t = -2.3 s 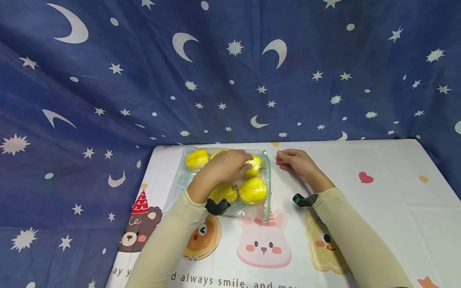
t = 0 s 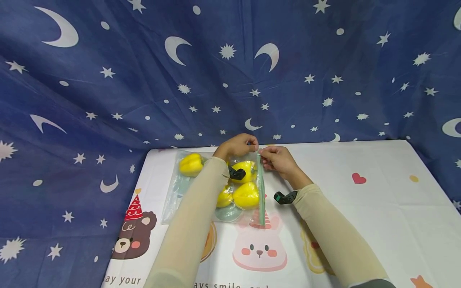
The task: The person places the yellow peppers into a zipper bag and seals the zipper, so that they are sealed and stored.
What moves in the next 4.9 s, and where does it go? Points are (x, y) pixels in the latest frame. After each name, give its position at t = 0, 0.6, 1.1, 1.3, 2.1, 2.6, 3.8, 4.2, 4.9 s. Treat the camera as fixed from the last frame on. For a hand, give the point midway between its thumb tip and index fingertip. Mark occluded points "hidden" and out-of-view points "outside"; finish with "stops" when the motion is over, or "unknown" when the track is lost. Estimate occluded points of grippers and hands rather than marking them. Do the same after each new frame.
left hand: (256, 149) (257, 145) (260, 148) (261, 148) (260, 147) (258, 145) (252, 140) (249, 137) (253, 139)
right hand: (259, 153) (259, 157) (259, 159) (259, 160) (260, 171) (260, 180) (263, 199) (266, 212) (266, 211)

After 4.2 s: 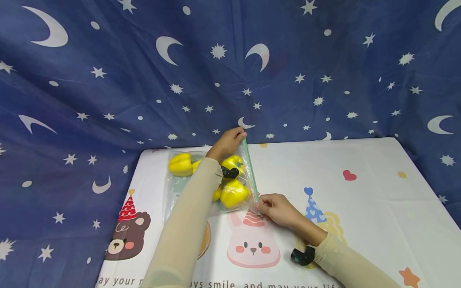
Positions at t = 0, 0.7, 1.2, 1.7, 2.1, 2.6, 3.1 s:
clear zipper bag of yellow peppers: (212, 181) (213, 182) (214, 182) (215, 181) (225, 183) (248, 187) (263, 190)
left hand: (242, 137) (246, 139) (252, 141) (242, 160) (233, 170) (238, 181) unknown
right hand: (259, 210) (259, 209) (253, 178) (253, 177) (262, 179) (287, 182) (304, 184)

